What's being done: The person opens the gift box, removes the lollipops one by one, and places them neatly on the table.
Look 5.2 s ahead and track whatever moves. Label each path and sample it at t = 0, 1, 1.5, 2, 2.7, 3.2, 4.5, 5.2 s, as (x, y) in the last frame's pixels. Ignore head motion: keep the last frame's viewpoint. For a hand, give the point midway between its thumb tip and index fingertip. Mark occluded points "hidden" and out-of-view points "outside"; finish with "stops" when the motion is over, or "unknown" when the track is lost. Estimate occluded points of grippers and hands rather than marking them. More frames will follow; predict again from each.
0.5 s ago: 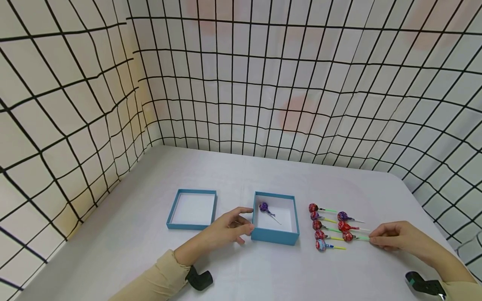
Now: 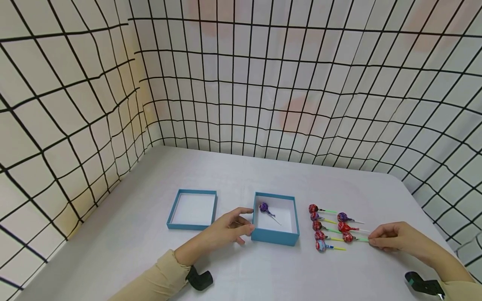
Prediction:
right hand: (372, 239) (361, 219) (329, 205) (301, 201) (282, 204) (276, 211) (277, 218) (277, 219)

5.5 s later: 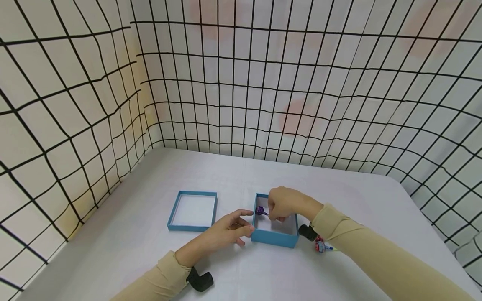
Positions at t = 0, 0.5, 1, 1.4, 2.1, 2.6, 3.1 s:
purple lollipop with white stick: (264, 212) (273, 203) (284, 200) (297, 201) (315, 208) (330, 218) (342, 230)
right hand: (277, 218) (288, 209) (299, 207) (312, 210) (331, 215) (348, 224) (358, 235)

